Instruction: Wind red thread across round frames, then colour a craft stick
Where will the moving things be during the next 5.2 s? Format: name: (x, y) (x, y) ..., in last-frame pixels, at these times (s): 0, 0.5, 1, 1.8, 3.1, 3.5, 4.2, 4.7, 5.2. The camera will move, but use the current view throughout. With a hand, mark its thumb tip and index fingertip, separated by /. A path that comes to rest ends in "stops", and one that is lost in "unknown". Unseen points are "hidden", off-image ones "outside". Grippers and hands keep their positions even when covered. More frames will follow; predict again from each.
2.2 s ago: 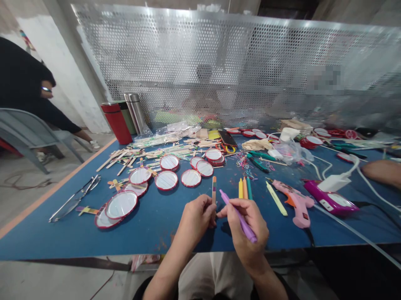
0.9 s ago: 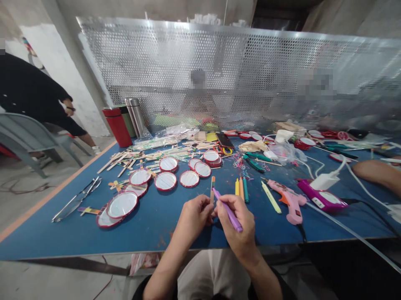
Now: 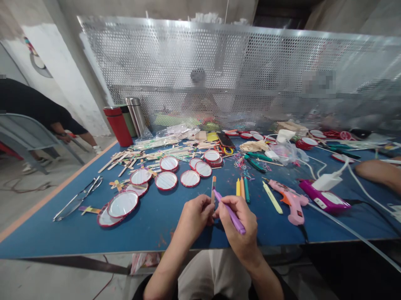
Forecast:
purple marker: (230, 212) (231, 211) (229, 211) (235, 213) (255, 187) (254, 192) stops
pale yellow-green marker: (273, 198) (273, 198) (273, 198) (273, 198) (273, 198) (273, 198) (273, 198) (268, 188) (257, 187)
right hand: (221, 204)/(220, 203) (222, 204)/(221, 203) (221, 204)/(220, 202) (221, 206)/(219, 204) (246, 196)/(243, 201) (240, 200)/(234, 198) (254, 198)/(247, 193) (271, 196)/(266, 194) (267, 195)/(258, 191)

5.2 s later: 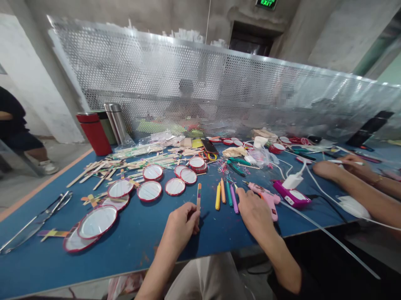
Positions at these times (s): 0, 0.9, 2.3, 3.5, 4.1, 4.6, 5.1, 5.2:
pale yellow-green marker: (238, 191) (226, 222) (207, 218) (210, 217) stops
right hand: (247, 198)/(240, 194) (215, 206)/(217, 212) (206, 213)/(202, 208) (207, 210)/(204, 206) stops

